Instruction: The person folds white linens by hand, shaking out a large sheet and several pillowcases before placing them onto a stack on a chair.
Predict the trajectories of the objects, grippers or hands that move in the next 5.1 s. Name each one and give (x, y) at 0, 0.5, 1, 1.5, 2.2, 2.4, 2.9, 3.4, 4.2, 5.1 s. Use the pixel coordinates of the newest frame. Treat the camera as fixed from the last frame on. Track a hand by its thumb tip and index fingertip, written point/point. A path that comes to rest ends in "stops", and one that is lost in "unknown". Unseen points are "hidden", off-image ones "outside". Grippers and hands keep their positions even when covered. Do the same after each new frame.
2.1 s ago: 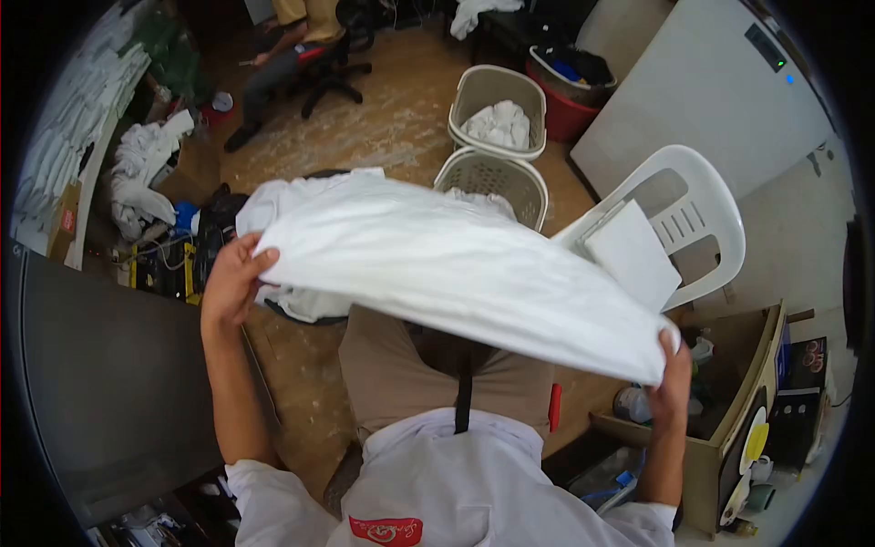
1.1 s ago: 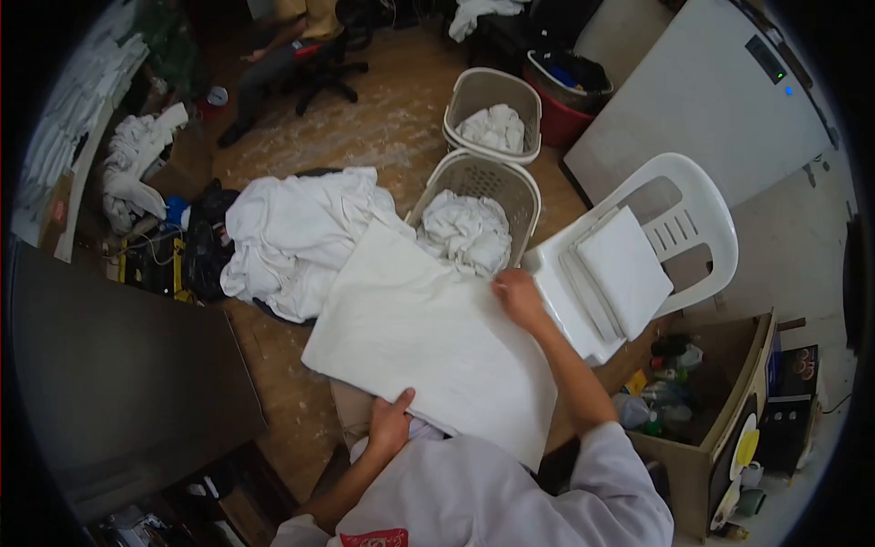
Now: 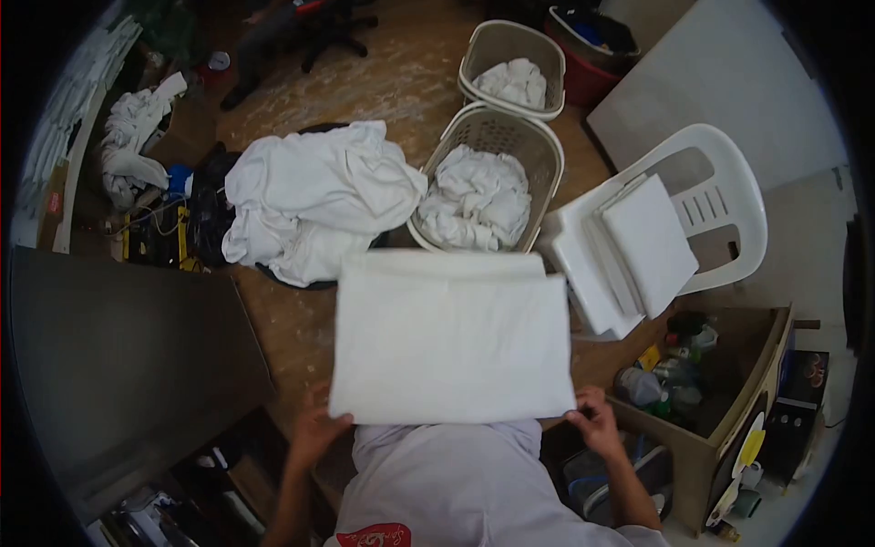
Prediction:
smaller white linen: (451, 339) (451, 344) (447, 334) (448, 331) (453, 324) (448, 308) (519, 305) (483, 328) (474, 293) (688, 246)
left hand: (346, 413)/(343, 406) (440, 324)/(439, 271) (350, 270)/(350, 268) (359, 259)/(356, 260) (555, 401)/(567, 382) (574, 354)/(600, 325) (292, 425)/(287, 436) (363, 326)/(388, 297) (393, 289)/(380, 299) (664, 185)/(647, 191)
right hand: (569, 413)/(574, 401) (549, 305)/(550, 297) (541, 270)/(547, 255) (545, 269)/(547, 269) (555, 300)/(543, 273) (562, 265)/(557, 244) (676, 399)/(704, 363) (600, 354)/(583, 340) (545, 315)/(542, 314) (709, 308)/(704, 302)

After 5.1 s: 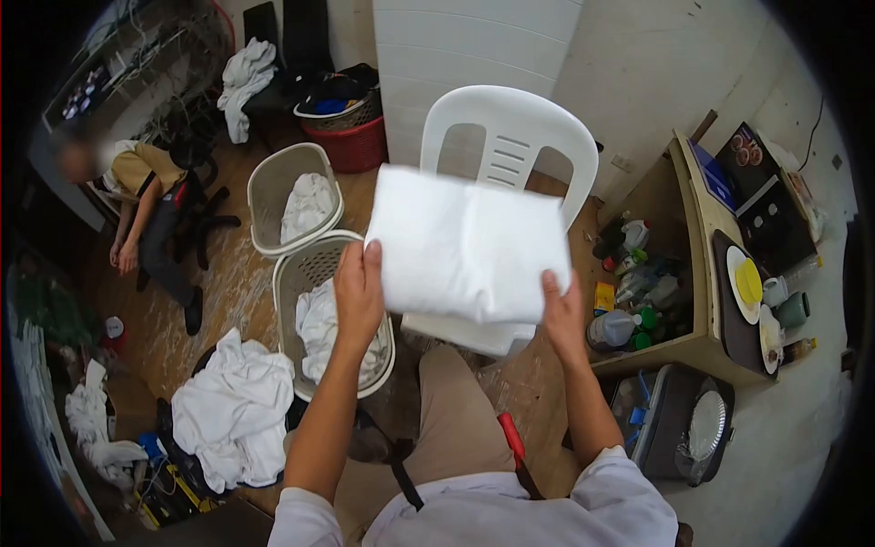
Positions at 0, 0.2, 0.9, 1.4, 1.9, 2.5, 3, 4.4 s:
smaller white linen: (469, 249) (495, 219) (472, 228) (488, 247) stops
large white sheet: (321, 328) (321, 328) (321, 328) (342, 327) (306, 333) (249, 413) (300, 408) (177, 439)
beige perforated laundry basket: (328, 315) (328, 315) (328, 315) (328, 315) (328, 315) (288, 348) outside outside
left hand: (374, 247)/(374, 261) (419, 217)/(415, 226) (469, 221)/(453, 198) (323, 354)/(319, 352) (310, 410)/(301, 411) (244, 533)/(240, 525) (247, 530)/(244, 527) unknown
right hand: (542, 275)/(543, 267) (546, 254)/(549, 253) (498, 233)/(519, 214) (454, 312)/(462, 285) (331, 381)/(314, 364) (353, 399)/(350, 387) (350, 396)/(355, 389) (326, 434)/(319, 421)

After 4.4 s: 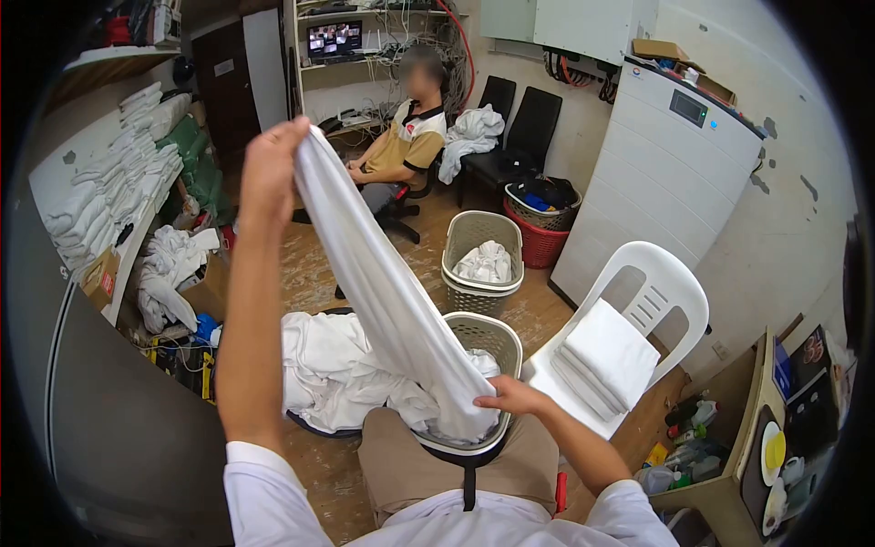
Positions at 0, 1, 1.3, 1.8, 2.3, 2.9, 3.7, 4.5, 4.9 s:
large white sheet: (403, 321) (406, 295) (409, 327) (339, 374) (345, 377) (437, 321) (441, 287) (376, 309) (385, 317)
left hand: (300, 119)/(312, 131) (71, 225)/(78, 227) (152, 317)/(151, 313) (140, 314)/(140, 314) (223, 278)/(223, 282) (392, 356)/(382, 341) (201, 274)/(200, 267) (105, 291)/(102, 287) (310, 357)/(309, 337)
right hand: (478, 402)/(473, 394) (678, 237)/(681, 235) (754, 210)/(756, 201) (783, 253)/(787, 241) (721, 212)/(715, 192) (541, 172)/(532, 176) (771, 111)/(771, 118) (550, 120)/(567, 119) (370, 340)/(349, 284)

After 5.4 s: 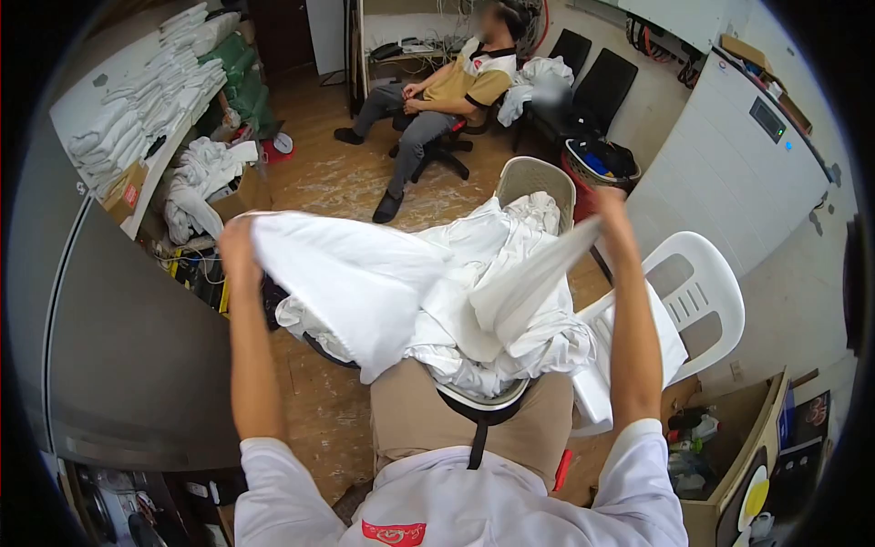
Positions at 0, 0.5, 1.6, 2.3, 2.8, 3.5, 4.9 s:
large white sheet: (451, 287) (464, 276) (482, 269) (504, 267) (502, 265) (488, 215) (410, 229)
left hand: (260, 215)/(270, 212) (474, 300)/(471, 294) (493, 284)/(491, 276) (564, 132)/(547, 127) (568, 97)/(549, 98) outside unknown
right hand: (581, 197)/(581, 198) (494, 299)/(496, 291) (503, 297)/(515, 284) (502, 282)/(522, 269) (529, 247)/(541, 230) (595, 313)/(597, 309) (647, 308)/(646, 287)

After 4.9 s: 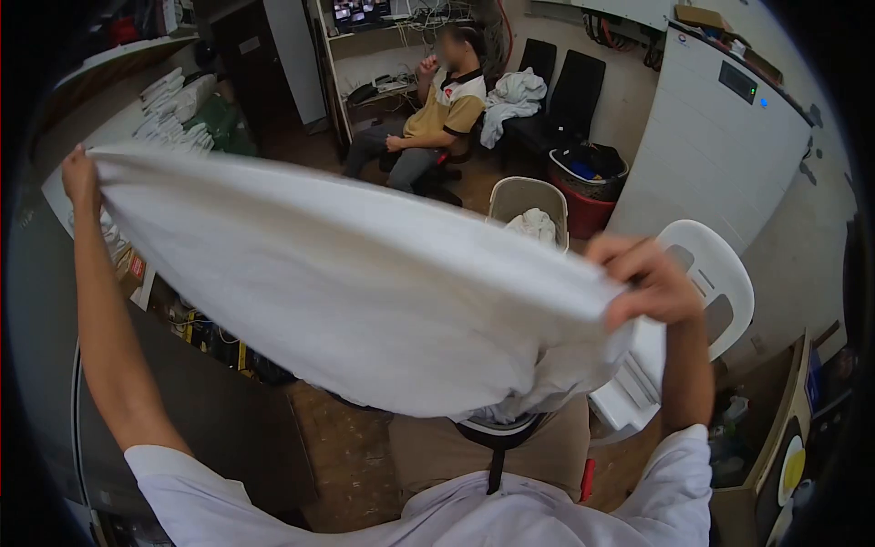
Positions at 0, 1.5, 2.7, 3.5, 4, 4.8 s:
large white sheet: (383, 287) (386, 173) (415, 304) (455, 306) (441, 274) (462, 263)
right hand: (614, 330)/(617, 305) (720, 6)/(723, 18) (509, 143)/(509, 144) (466, 253)/(463, 249) (492, 345)/(499, 342) (491, 335)/(504, 332)

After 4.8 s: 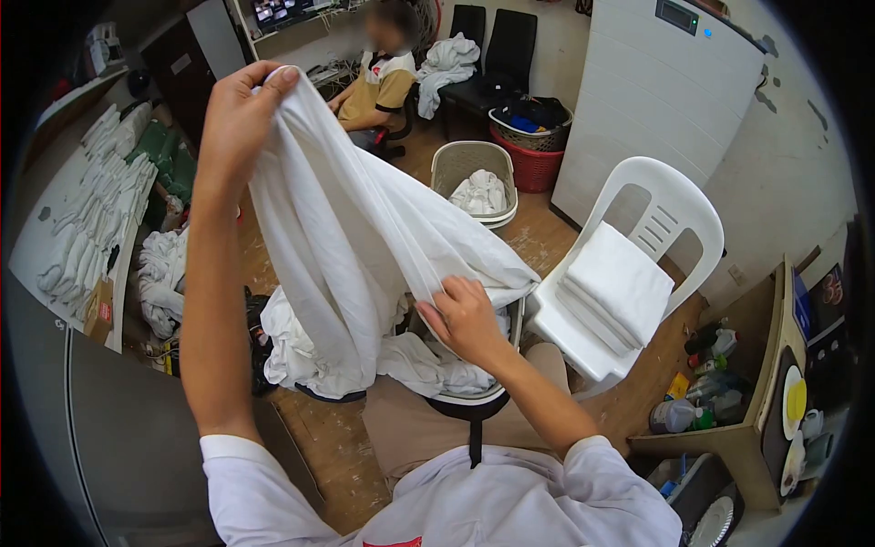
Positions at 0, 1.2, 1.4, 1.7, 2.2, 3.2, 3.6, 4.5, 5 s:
large white sheet: (369, 239) (361, 295) (340, 313) (334, 328) (337, 334) (349, 340) (340, 335) (320, 196) (282, 98)
left hand: (296, 67)/(296, 80) (130, 177)/(140, 176) (81, 245)/(86, 236) (72, 293)/(77, 290) (78, 314)/(84, 313) (88, 331)/(92, 332) (87, 333)/(92, 333) (58, 252)/(61, 251) unknown
right hand: (425, 308)/(440, 302) (425, 319)/(432, 305) (440, 334)/(441, 319) (455, 341)/(450, 332) (461, 329)/(456, 326) (454, 411)/(453, 405) (428, 386)/(433, 381) (685, 61)/(680, 57) unknown

